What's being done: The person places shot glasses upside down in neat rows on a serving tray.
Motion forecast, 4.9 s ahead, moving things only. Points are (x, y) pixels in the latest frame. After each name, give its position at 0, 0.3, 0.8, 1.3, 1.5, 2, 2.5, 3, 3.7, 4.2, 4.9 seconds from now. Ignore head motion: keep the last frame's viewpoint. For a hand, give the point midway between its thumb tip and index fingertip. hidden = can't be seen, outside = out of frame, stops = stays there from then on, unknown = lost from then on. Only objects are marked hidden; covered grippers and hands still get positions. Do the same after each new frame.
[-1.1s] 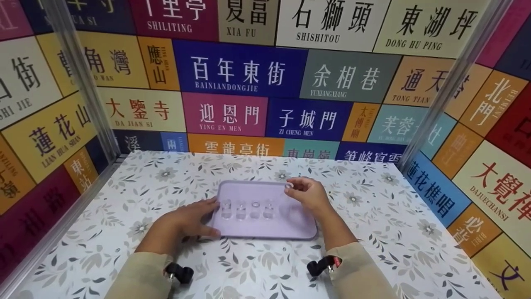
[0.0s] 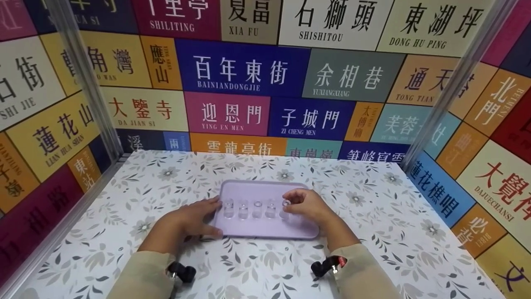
clear shot glass: hidden hidden (316, 199) (316, 199) (316, 199) (316, 198) (317, 197) (320, 186) (305, 186) (301, 190) (305, 199)
right hand: (289, 199) (296, 188) (314, 173) (326, 173) (325, 176) (320, 187) (321, 187) (320, 182) (306, 182) (308, 184) (307, 190)

